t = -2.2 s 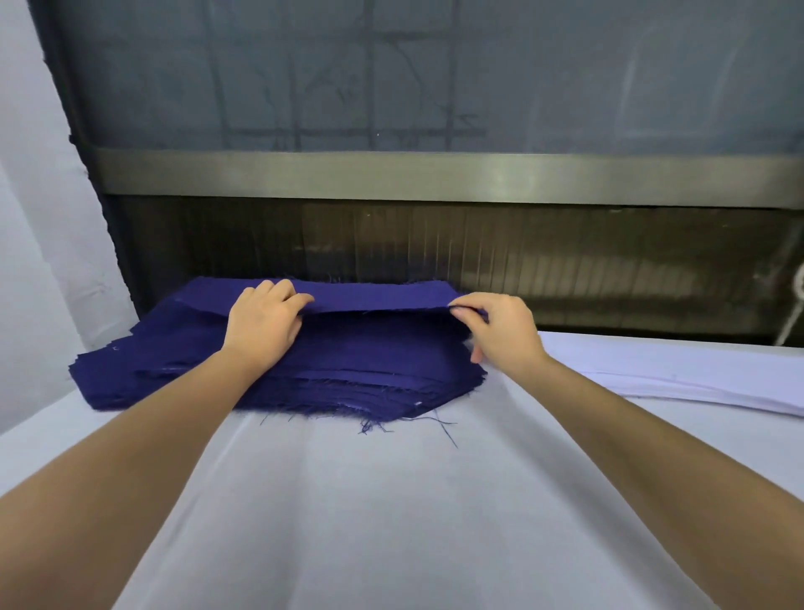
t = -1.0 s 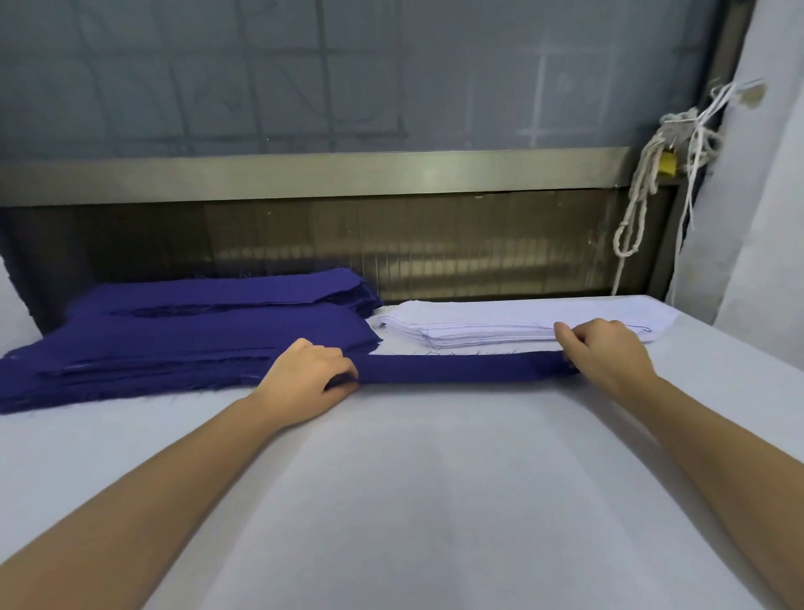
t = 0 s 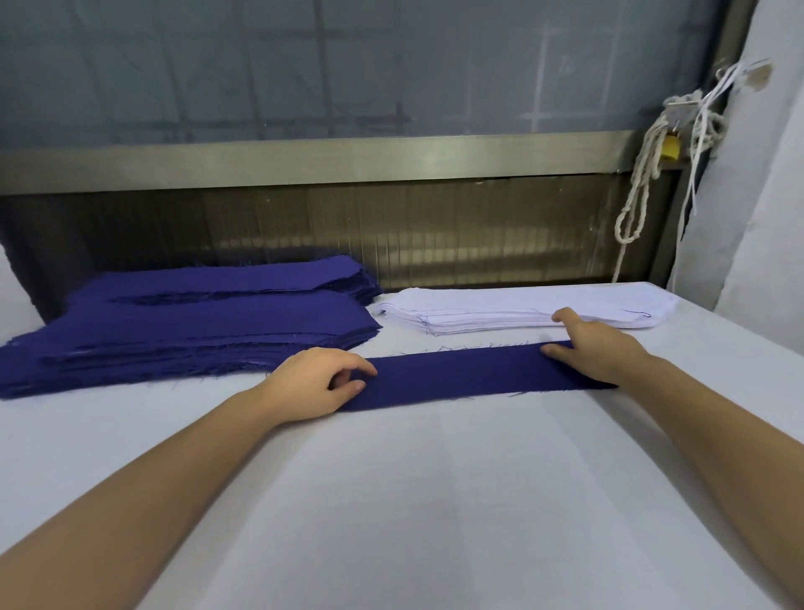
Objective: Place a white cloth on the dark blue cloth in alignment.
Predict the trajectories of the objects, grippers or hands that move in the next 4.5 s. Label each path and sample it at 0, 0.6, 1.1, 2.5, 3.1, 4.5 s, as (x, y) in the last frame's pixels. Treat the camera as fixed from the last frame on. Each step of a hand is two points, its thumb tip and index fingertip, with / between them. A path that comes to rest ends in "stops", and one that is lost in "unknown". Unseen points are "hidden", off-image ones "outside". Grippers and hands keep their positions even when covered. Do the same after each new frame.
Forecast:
white cloth strip: (528, 299) (528, 299) (528, 299) (524, 294) (520, 296) (446, 363)
left hand: (362, 379)/(377, 369) (379, 354)/(381, 358) (385, 301)/(390, 302) (403, 302)/(411, 267) (370, 256)/(376, 279) (314, 345)/(315, 332)
right hand: (542, 341)/(556, 318) (530, 322)/(520, 302) (425, 299)/(428, 309) (426, 279)/(422, 283) (443, 295)/(422, 280) (598, 337)/(577, 339)

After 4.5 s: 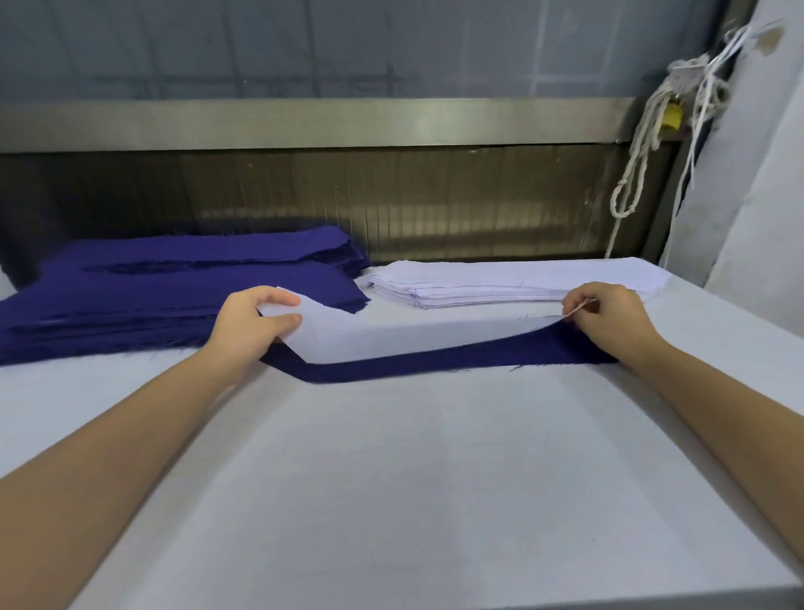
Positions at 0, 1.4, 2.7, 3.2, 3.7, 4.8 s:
white cloth strip: (433, 336) (447, 344) (454, 348) stops
white cloth strip: (515, 273) (515, 273) (515, 273) (515, 273) (519, 272) (478, 268)
left hand: (298, 316)/(299, 303) (302, 348)/(315, 333) (306, 311)/(309, 315) (361, 281)/(364, 286) (372, 274)/(373, 251) (335, 248)/(325, 231)
right hand: (588, 311)/(567, 313) (600, 327)/(570, 327) (547, 301)/(539, 291) (426, 270)/(432, 288) (430, 256)/(422, 258) (454, 269)/(443, 263)

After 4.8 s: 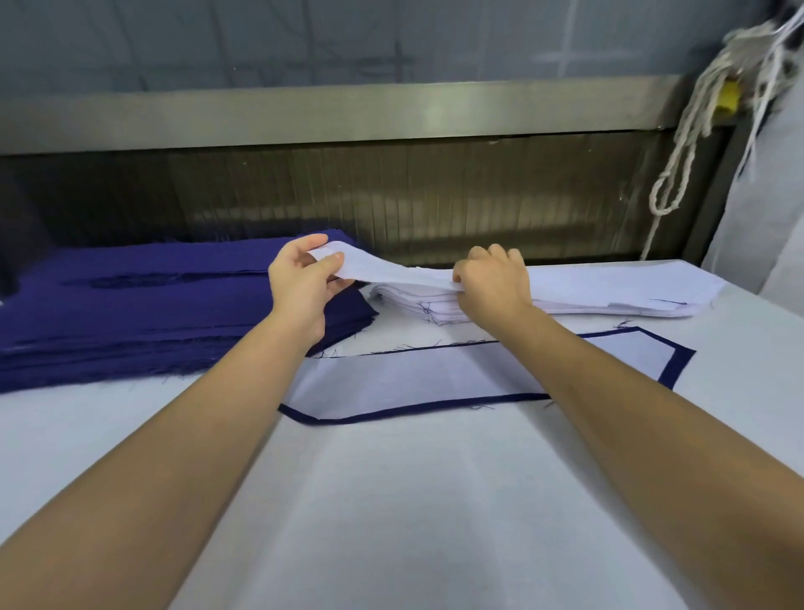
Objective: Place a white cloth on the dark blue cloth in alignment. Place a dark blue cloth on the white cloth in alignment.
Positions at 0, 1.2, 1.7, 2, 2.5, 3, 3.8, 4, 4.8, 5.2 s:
white cloth strip: (502, 279) (452, 361) (453, 342) (460, 375) (465, 372) (472, 374) (469, 373) (469, 373) (407, 373) (407, 373)
left hand: (337, 258)/(326, 239) (295, 335)/(296, 316) (285, 341)/(292, 323) (302, 363)/(307, 345) (302, 374)/(311, 353) (304, 377)/(314, 353) (291, 365)/(292, 359) (289, 365)/(292, 362) (283, 269)/(278, 256) (276, 262)/(279, 253)
right hand: (473, 279)/(460, 271) (634, 331)/(587, 310) (616, 322)/(580, 319) (615, 339)/(585, 338) (631, 326)/(596, 330) (633, 348)/(598, 342) (617, 333)/(603, 344) (618, 332)/(604, 342) (361, 261)/(342, 243) (315, 247)/(306, 245)

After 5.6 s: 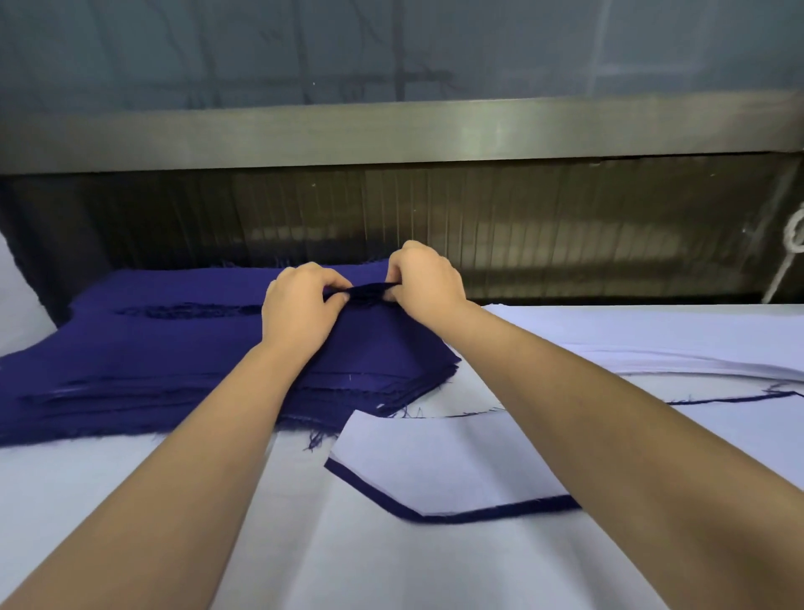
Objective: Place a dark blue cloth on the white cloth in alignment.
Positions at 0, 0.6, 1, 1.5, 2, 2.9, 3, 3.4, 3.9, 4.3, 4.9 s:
dark blue cloth strip: (245, 285) (252, 283) (284, 286) (431, 321) (577, 420) (611, 454) (607, 452) (601, 449) (601, 460) (600, 460) (587, 458)
left hand: (342, 288)/(349, 279) (357, 273)/(353, 273) (332, 280)/(336, 269) (358, 311)/(365, 296) (364, 418)/(395, 392) (379, 420)/(408, 439) (383, 398)/(412, 416) (356, 390)/(385, 375) (379, 436)/(404, 432) (382, 440)/(411, 437) (384, 443)/(410, 403)
right hand: (386, 290)/(391, 287) (391, 273)/(382, 272) (468, 291)/(455, 298) (637, 331)/(632, 330) (803, 353)/(788, 397) outside/(776, 396) outside/(763, 407) outside/(779, 398) outside/(781, 407) outside/(772, 409) outside/(783, 385)

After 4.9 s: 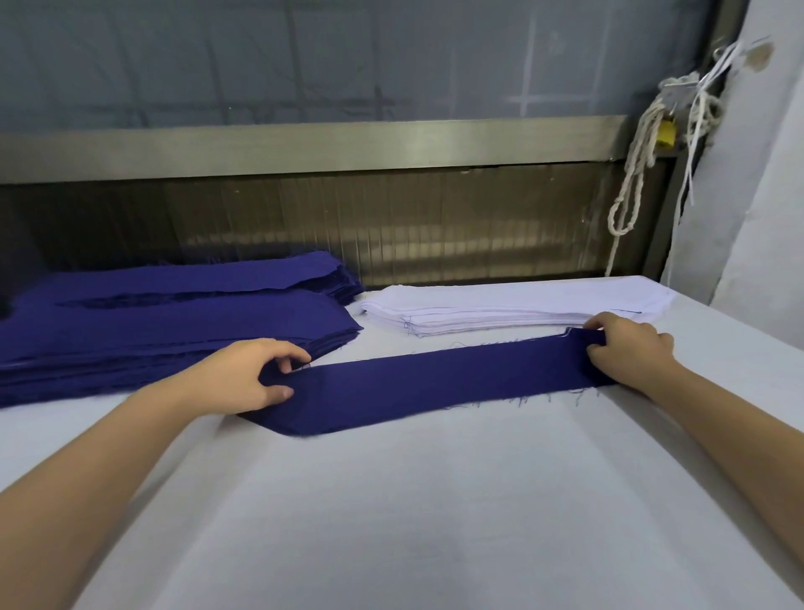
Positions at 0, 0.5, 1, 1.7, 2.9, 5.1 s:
dark blue cloth strip: hidden hidden (415, 419) (270, 448) hidden hidden
white cloth strip: hidden hidden (362, 429) (350, 441) hidden hidden
dark blue cloth strip: (433, 380) (426, 385) (422, 380) (422, 387) (423, 393) (103, 311)
left hand: (292, 389)/(313, 357) (286, 396)/(290, 384) (279, 377)/(290, 364) (277, 387)/(286, 384) (272, 417)/(266, 407) outside
right hand: (600, 347)/(588, 327) (591, 338)/(573, 332) (595, 332)/(577, 325) (600, 347)/(583, 319) (599, 346)/(582, 320) (322, 298)/(342, 277)

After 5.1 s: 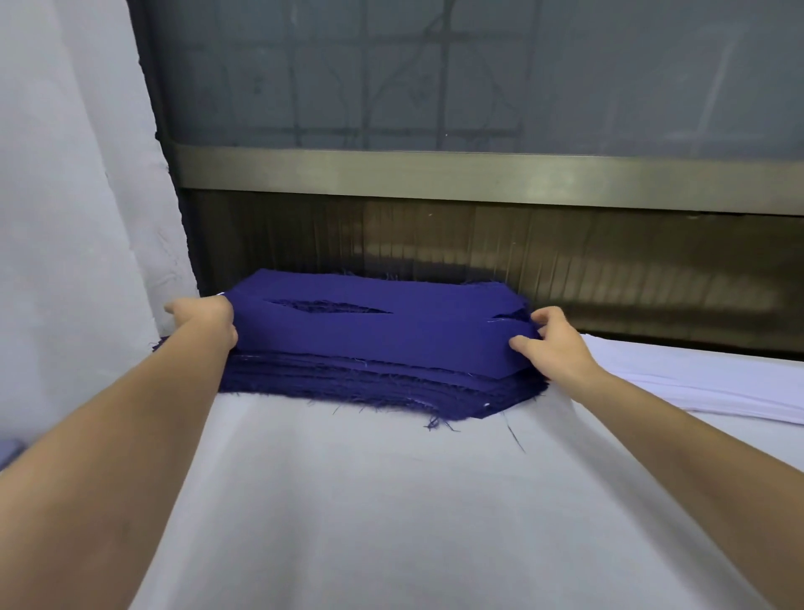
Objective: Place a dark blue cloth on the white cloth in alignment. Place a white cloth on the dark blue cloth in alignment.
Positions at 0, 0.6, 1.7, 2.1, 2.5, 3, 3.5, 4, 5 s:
dark blue cloth strip: (377, 293) (377, 293) (371, 290) (373, 290) (376, 287) (405, 296) (515, 367) (579, 438) (599, 460)
left hand: (212, 299)/(190, 299) (264, 303)/(261, 278) (403, 289)/(408, 287) (402, 293)/(403, 294) (406, 287)/(406, 282) (391, 310)/(391, 303) (483, 385)/(488, 379) (532, 431)/(549, 438) (539, 446)/(534, 425)
right hand: (511, 337)/(530, 317) (473, 313)/(469, 291) (499, 306)/(472, 301) (485, 287)/(480, 292) (500, 272)/(496, 274) (591, 304)/(578, 313) (722, 379)/(718, 410) (790, 407)/outside (714, 438)/(703, 410)

